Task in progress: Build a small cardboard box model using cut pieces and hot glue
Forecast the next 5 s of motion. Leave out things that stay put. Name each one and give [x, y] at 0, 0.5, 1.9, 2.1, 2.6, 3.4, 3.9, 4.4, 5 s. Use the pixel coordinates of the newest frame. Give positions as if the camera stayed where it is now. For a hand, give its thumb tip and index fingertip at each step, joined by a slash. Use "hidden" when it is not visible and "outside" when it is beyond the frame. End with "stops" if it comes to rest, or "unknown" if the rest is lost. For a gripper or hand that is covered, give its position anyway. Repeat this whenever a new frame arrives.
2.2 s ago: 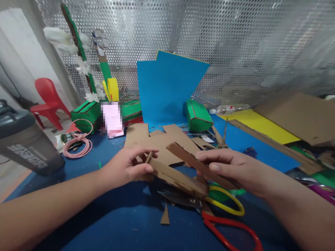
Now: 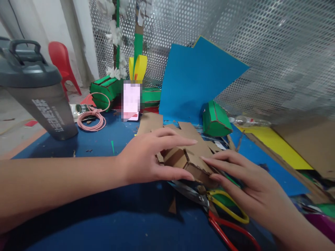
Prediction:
brown cardboard box frame: [185, 165] [189, 165] [188, 167] [189, 168] [191, 160] [187, 163] [188, 166] [203, 162] [208, 152]
brown cardboard strip: [198, 161] [197, 162] [196, 164] [196, 164] [203, 155] [203, 159] [203, 161] [206, 148] [215, 134]
left hand: [195, 181]/[196, 144] [191, 178]/[198, 145] [192, 189]/[192, 144] [192, 189]/[191, 146] [183, 176]/[196, 128] [201, 198]/[207, 150] [194, 191]/[201, 159] [186, 158]/[185, 137] [170, 126]/[170, 121]
right hand: [210, 172]/[197, 163] [210, 170]/[196, 161] [210, 174]/[196, 163] [212, 172]/[198, 162] [218, 165]/[206, 155] [209, 168]/[198, 158] [212, 168]/[195, 157] [229, 153]/[215, 147] [251, 203]/[257, 141]

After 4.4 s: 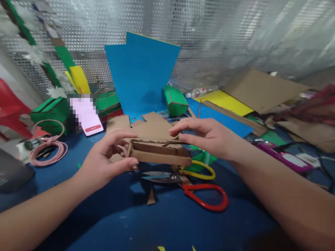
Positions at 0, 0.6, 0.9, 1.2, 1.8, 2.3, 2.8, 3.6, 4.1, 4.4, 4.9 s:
brown cardboard box frame: [159, 153] [154, 145] [152, 146] [153, 148] [153, 154] [153, 155] [153, 155] [152, 154] [150, 143] [152, 154] [158, 168]
brown cardboard strip: [157, 140] [154, 127] [151, 132] [152, 132] [150, 135] [150, 137] [151, 137] [151, 136] [150, 129] [154, 139] [163, 153]
left hand: [140, 159]/[137, 138] [117, 135]/[122, 128] [107, 142]/[118, 128] [108, 143]/[119, 129] [107, 145]/[119, 131] [108, 145]/[121, 131] [108, 147]/[119, 131] [105, 147]/[118, 132] [131, 165]/[126, 130] [139, 173]/[138, 139] [145, 174]/[156, 153]
right hand: [175, 137]/[168, 135] [188, 177]/[174, 125] [190, 176]/[186, 133] [194, 180]/[182, 143] [194, 186]/[186, 149] [193, 189]/[185, 151] [195, 193]/[192, 148] [188, 183]/[192, 144] [170, 144]/[166, 129] [167, 150]/[160, 136] [169, 166]/[152, 155]

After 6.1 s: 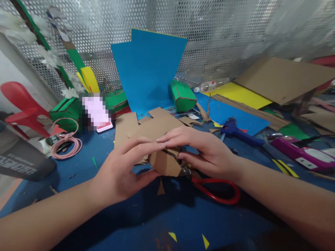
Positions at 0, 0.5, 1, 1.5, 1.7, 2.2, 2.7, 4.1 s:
brown cardboard box frame: [167, 160] [166, 143] [154, 131] [171, 130] [168, 142] [166, 149] [165, 151] [165, 131]
brown cardboard strip: [170, 146] [165, 131] [153, 119] [169, 117] [163, 126] [159, 132] [158, 135] [164, 118]
left hand: [155, 165]/[165, 148] [141, 153]/[146, 127] [127, 136]/[123, 114] [125, 133]/[130, 111] [145, 148]/[153, 142] [152, 154]/[158, 154] [153, 155]/[159, 156] [145, 164]/[136, 120]
right hand: [176, 158]/[159, 149] [187, 150]/[181, 112] [186, 152]/[178, 109] [177, 146]/[181, 112] [171, 153]/[167, 122] [164, 162]/[159, 126] [165, 161]/[155, 131] [186, 128]/[182, 109]

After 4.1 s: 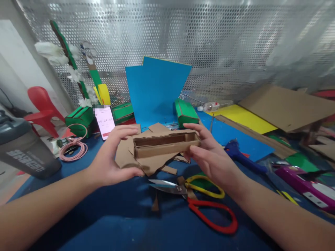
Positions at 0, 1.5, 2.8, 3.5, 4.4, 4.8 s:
brown cardboard box frame: [165, 146] [159, 147] [158, 143] stops
left hand: [143, 175]/[140, 134] [138, 163]/[133, 138] [138, 157]/[139, 135] [140, 146]/[135, 151] [140, 153]/[142, 141] [138, 144]/[141, 141]
right hand: [185, 146]/[183, 128] [181, 143]/[173, 136] [180, 145]/[172, 140] [175, 147]/[170, 141] [179, 146]/[176, 136] [180, 143]/[176, 137]

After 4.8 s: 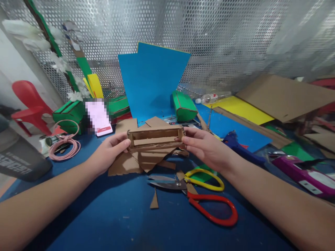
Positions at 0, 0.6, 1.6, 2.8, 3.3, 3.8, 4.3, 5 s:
brown cardboard box frame: [156, 138] [158, 139] [157, 139] [152, 153] [153, 154] [157, 144] [152, 153] [167, 168]
left hand: [133, 141]/[137, 137] [136, 142]/[139, 138] [136, 147]/[138, 133] [126, 142]/[132, 128] [126, 143]/[132, 129] [130, 146]/[132, 129] [146, 171]/[140, 139] [146, 186]/[153, 149]
right hand: [179, 137]/[174, 131] [180, 137]/[177, 132] [178, 145]/[178, 128] [176, 174]/[168, 163] [177, 176]/[173, 165] [187, 143]/[182, 141] [171, 157]/[163, 141] [176, 149]/[173, 149]

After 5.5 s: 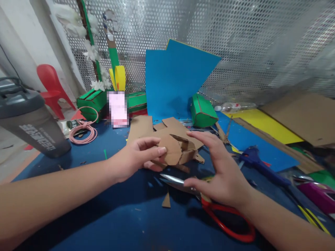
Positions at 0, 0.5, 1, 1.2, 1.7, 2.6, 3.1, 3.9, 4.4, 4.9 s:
brown cardboard box frame: [178, 150] [202, 168] [195, 193] [196, 192] [192, 179] [199, 178] [198, 174] [186, 171] [186, 178] [190, 185]
blue hot glue gun: [261, 165] [261, 165] [261, 165] [261, 165] [261, 165] [261, 165] [261, 165] [261, 165] [261, 165] [281, 180]
left hand: [170, 152]/[169, 148] [177, 172]/[188, 138] [173, 169]/[189, 146] [173, 166]/[193, 146] [178, 172]/[181, 136] [178, 176]/[180, 136] [182, 196]/[205, 181] [211, 193]/[240, 154] [209, 208]/[245, 169] [186, 190]/[209, 161]
right hand: [180, 171]/[186, 134] [193, 177]/[212, 120] [181, 182]/[186, 144] [181, 177]/[185, 144] [179, 184]/[187, 142] [201, 150]/[194, 131] [187, 137]/[171, 144] [188, 136]/[172, 142] [189, 160]/[167, 157] [262, 158]/[300, 170]

